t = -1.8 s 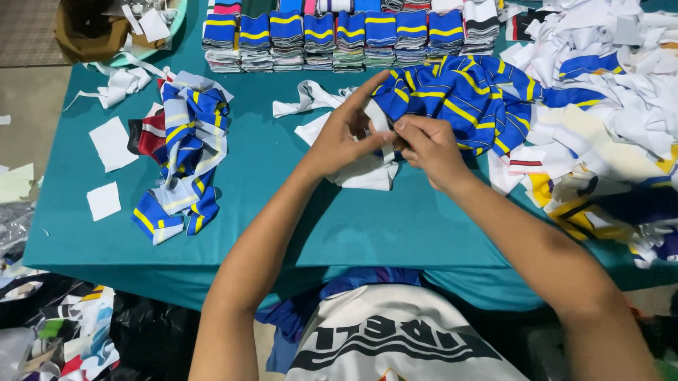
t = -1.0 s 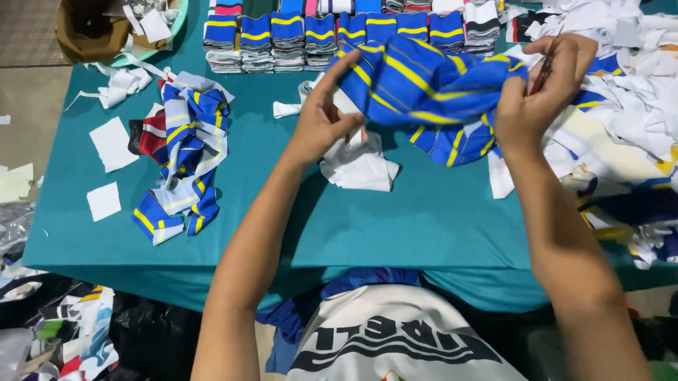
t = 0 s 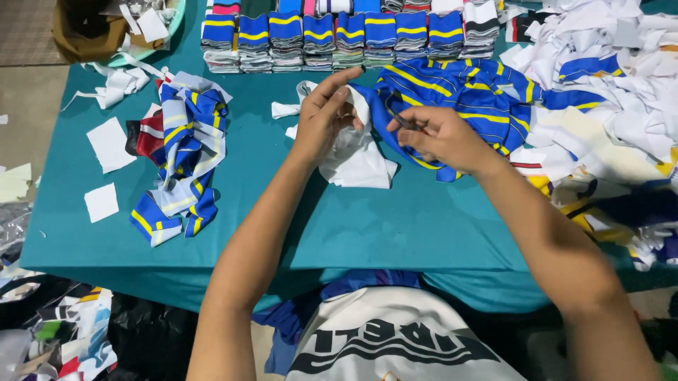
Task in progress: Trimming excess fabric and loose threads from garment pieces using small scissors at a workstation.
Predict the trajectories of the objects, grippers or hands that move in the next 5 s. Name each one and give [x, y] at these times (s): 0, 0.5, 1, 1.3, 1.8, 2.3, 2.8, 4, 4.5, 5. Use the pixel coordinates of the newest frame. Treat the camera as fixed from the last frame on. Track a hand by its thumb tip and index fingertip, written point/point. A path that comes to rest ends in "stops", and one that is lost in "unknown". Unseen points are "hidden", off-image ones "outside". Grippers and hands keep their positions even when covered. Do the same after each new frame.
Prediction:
white fabric strip: [355, 153] [356, 157] [355, 162] [354, 165] [351, 161] [352, 164] [357, 170] [359, 170] [361, 172] [365, 174]
small red-handled scissors: [403, 119] [398, 136] [389, 139] [391, 140] [391, 128] [388, 134] [389, 132] [396, 131] [399, 132] [402, 135]
left hand: [346, 87]/[359, 67] [361, 104]/[372, 84] [370, 121]/[379, 98] [373, 127]/[385, 101] [367, 131]/[371, 87] [374, 134]/[370, 78] [387, 141]/[381, 75] [394, 137]/[381, 73] [398, 145]/[388, 76] [398, 154]/[394, 81]
right hand: [401, 136]/[394, 129] [394, 116]/[384, 142] [383, 123]/[379, 153] [385, 118]/[380, 154] [397, 129]/[379, 123] [394, 124]/[378, 143] [397, 129]/[383, 141] [397, 126]/[397, 147] [399, 123]/[398, 142] [401, 120]/[394, 142]

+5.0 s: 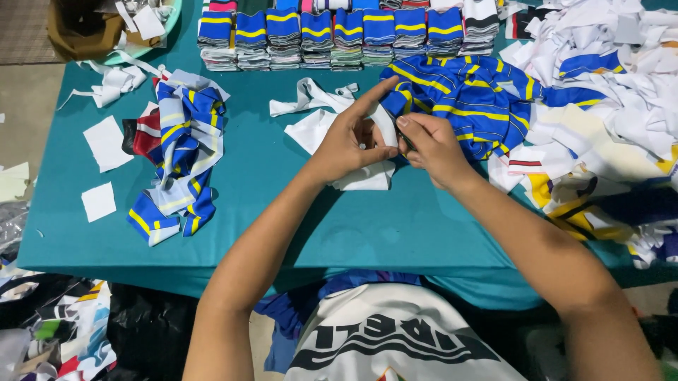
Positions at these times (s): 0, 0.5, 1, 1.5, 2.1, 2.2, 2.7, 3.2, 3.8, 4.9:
left hand: [396, 153]/[393, 80] [398, 159]/[396, 77] [398, 161]/[396, 71] [383, 116]/[375, 70] [390, 137]/[396, 95] [391, 139]/[397, 95] [391, 148]/[401, 96] [392, 153]/[404, 93] [392, 155]/[404, 93] [384, 153]/[398, 102]

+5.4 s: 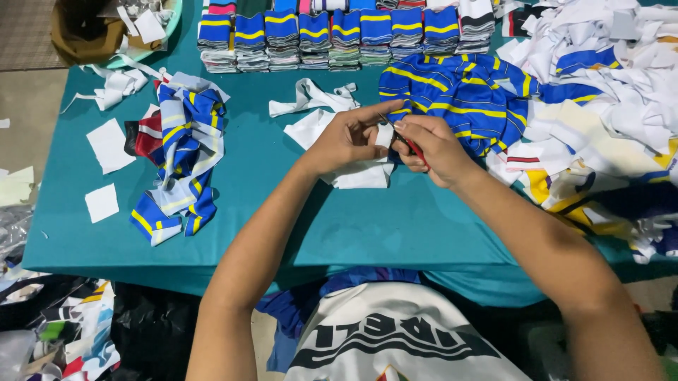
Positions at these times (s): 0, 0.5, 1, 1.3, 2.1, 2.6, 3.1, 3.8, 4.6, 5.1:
white fabric strip: [360, 170] [359, 170] [358, 167] [357, 166] [384, 128] [395, 98] [373, 93] [386, 107] [423, 51] [384, 84]
small red-handled scissors: [407, 140] [408, 143] [410, 124] [418, 126] [432, 117] [532, 59] [519, 54] [440, 110] [617, 40] [563, 45]
left hand: [384, 154]/[398, 101] [383, 153]/[398, 101] [382, 135]/[378, 76] [373, 108]/[372, 74] [388, 134]/[387, 108] [337, 87]/[339, 87] [269, 54]/[270, 38] [413, 165]/[402, 85] [293, 75]/[293, 45] [260, 56]/[263, 46]
right hand: [395, 120]/[402, 150] [394, 120]/[403, 146] [408, 111]/[393, 117] [412, 133]/[411, 119] [401, 116]/[405, 120] [498, 48]/[504, 62] [476, 68]/[487, 45] [408, 120]/[406, 118] [593, 36]/[622, 14] [537, 38]/[555, 27]

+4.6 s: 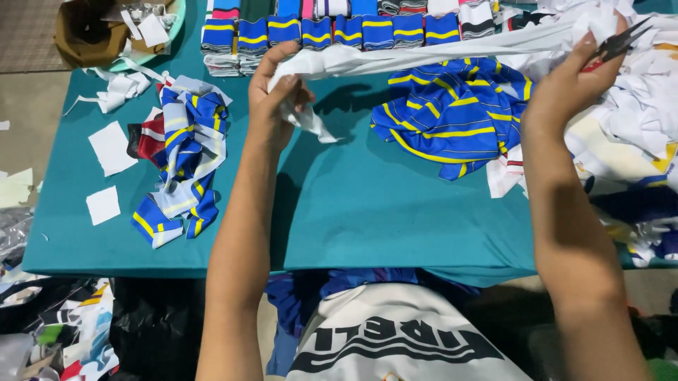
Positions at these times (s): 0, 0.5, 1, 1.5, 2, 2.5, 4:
white fabric strip: [424, 55] [385, 87] [405, 95] [386, 100] [378, 126] [409, 126] [581, 21]
small red-handled scissors: [614, 45] [562, 51] [498, 87] [485, 77] [405, 142] [444, 118] [518, 98]
left hand: [296, 78]/[296, 48] [263, 59]/[266, 49] [371, 147]/[361, 76] [353, 106]/[359, 99] [400, 142]/[375, 103] [386, 127]/[403, 123] [390, 134]/[392, 114]
right hand: [590, 41]/[620, 20] [536, 43]/[554, 32] [482, 79]/[477, 71] [450, 79]/[451, 75] [380, 161]/[382, 154] [409, 106]/[408, 103] [572, 35]/[546, 39]

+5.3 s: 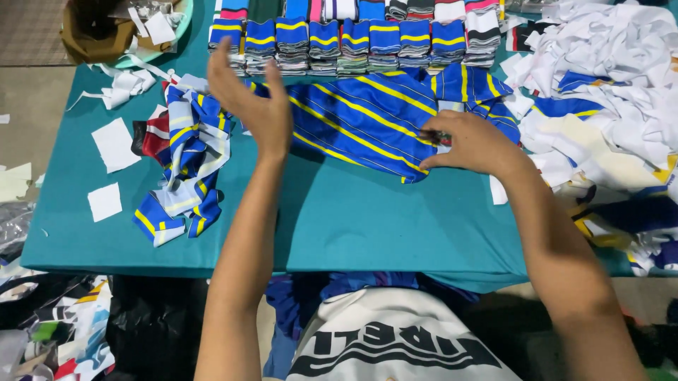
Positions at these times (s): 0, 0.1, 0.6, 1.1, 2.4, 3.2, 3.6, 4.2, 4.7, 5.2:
blue fabric with yellow stripes: [371, 122] [376, 123] [379, 121] [372, 114] [407, 86] [395, 94] [387, 125] [409, 89] [409, 97] [416, 96]
small red-handled scissors: [438, 138] [434, 141] [421, 132] [439, 119] [524, 67] [550, 67] [473, 138] [512, 73] [548, 66] [626, 51]
left hand: [270, 63]/[229, 42] [343, 90]/[335, 78] [368, 117]/[378, 124] [289, 83]/[296, 87] [322, 81]/[304, 66] [215, 100]/[236, 91] [320, 120]/[312, 97] [323, 109]/[310, 81] [288, 81]/[292, 87] [278, 71]/[280, 75]
right hand: [421, 168]/[423, 144] [419, 156]/[420, 149] [397, 153]/[390, 113] [438, 125]/[435, 111] [503, 72]/[521, 68] [522, 73]/[513, 64] [455, 178]/[461, 149] [518, 86]/[516, 67] [531, 88]/[522, 70] [593, 58]/[608, 36]

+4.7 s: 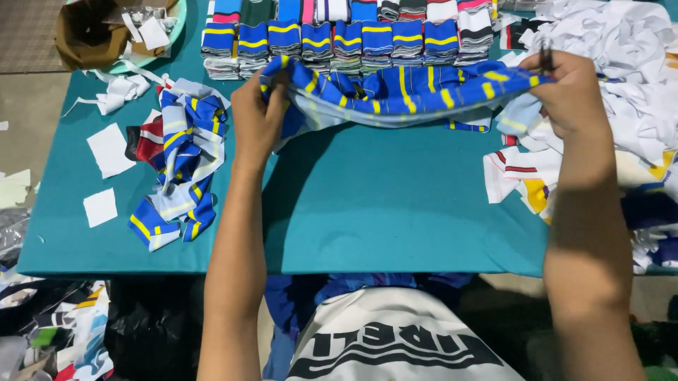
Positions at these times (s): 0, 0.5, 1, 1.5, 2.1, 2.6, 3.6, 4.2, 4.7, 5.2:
blue fabric with yellow stripes: [403, 95] [408, 94] [396, 106] [394, 112] [359, 102] [365, 98] [378, 104] [378, 113] [392, 106] [393, 104]
small red-handled scissors: [546, 61] [624, 45] [404, 139] [422, 124] [502, 79] [553, 64] [550, 70] [490, 84] [395, 146] [400, 143]
left hand: [283, 81]/[287, 87] [272, 71]/[274, 75] [369, 150]/[381, 147] [328, 107]/[333, 99] [227, 78]/[232, 75] [244, 68]/[236, 67] [245, 68]/[255, 63] [302, 111]/[279, 127] [362, 157]/[351, 135] [360, 151]/[358, 138]
right hand: [528, 84]/[520, 66] [591, 53]/[606, 30] [384, 158]/[375, 128] [411, 129]/[418, 130] [479, 89]/[486, 75] [518, 58]/[521, 60] [522, 71]/[528, 75] [470, 81]/[471, 68] [386, 140]/[383, 128] [384, 141]/[377, 120]

